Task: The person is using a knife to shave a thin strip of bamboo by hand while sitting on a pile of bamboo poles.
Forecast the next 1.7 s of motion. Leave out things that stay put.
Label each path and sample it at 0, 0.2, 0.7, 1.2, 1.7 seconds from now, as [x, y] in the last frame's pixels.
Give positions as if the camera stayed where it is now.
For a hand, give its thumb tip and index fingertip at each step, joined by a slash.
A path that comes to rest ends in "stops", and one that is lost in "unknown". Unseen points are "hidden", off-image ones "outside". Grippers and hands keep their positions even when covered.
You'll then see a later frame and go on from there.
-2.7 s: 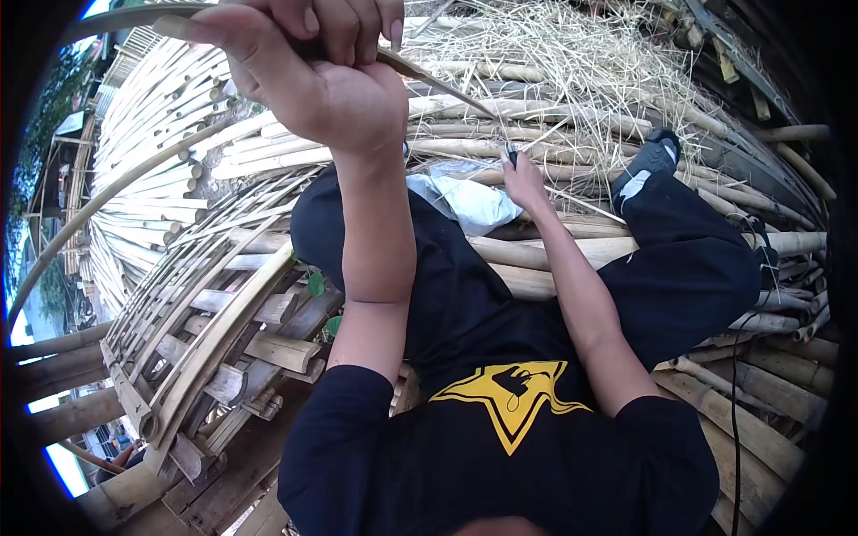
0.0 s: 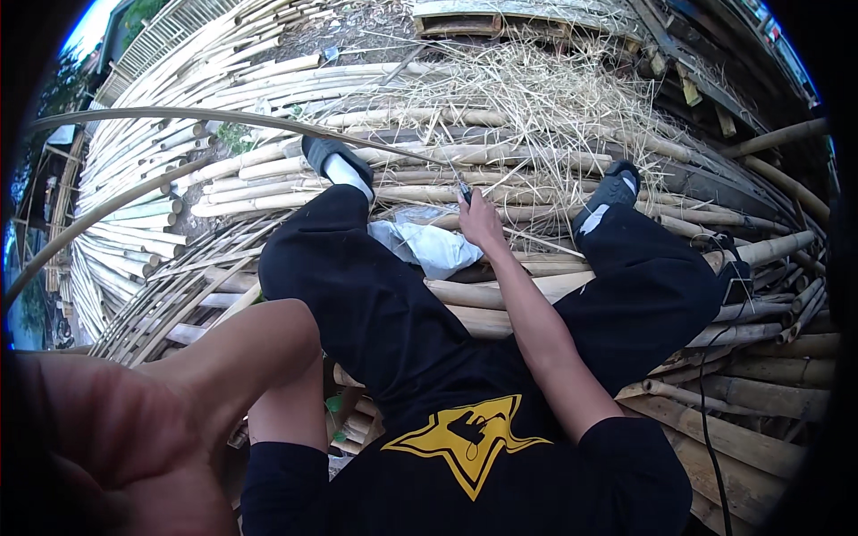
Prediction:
long thin bamboo strip: hidden [209, 114] [213, 171] [220, 116] [260, 69]

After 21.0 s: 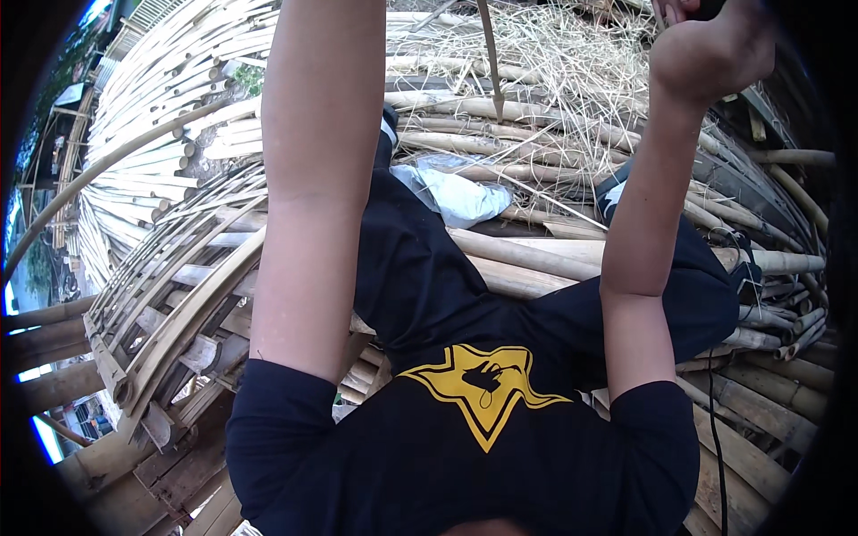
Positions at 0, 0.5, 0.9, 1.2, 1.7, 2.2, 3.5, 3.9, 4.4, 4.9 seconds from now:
long thin bamboo strip: hidden hidden hidden [487, 11] [518, 45] [514, 43] [532, 39] [549, 58] [546, 55] [494, 25]
small dark-handled knife: hidden [509, 123] [507, 119] [518, 149] [521, 104] [503, 119] [528, 127] [541, 100] [548, 98] [522, 123]

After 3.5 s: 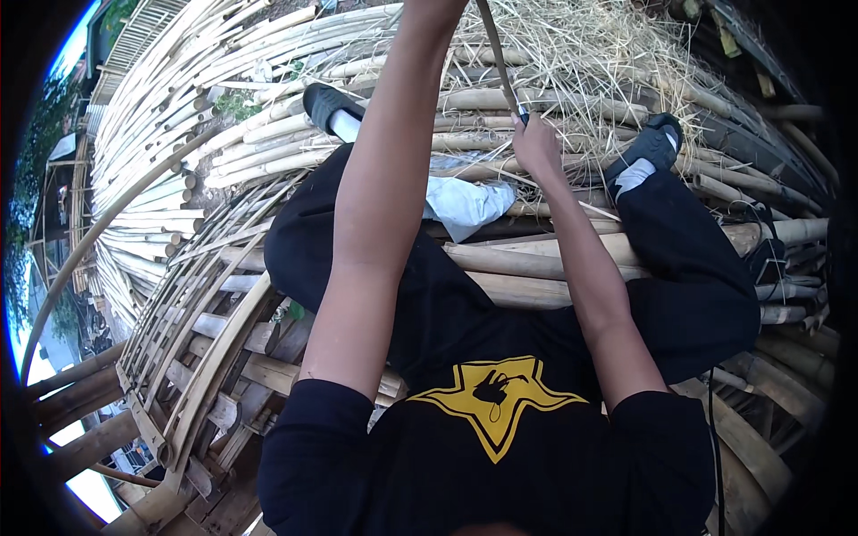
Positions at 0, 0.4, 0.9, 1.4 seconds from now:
long thin bamboo strip: [493, 38] [518, 62] [513, 58] [447, 24]
small dark-handled knife: [523, 115] [532, 86] [539, 83] [516, 110]
right hand: [513, 121]/[527, 129] [538, 95]/[540, 97] [524, 70]/[529, 82] [515, 118]/[522, 118]

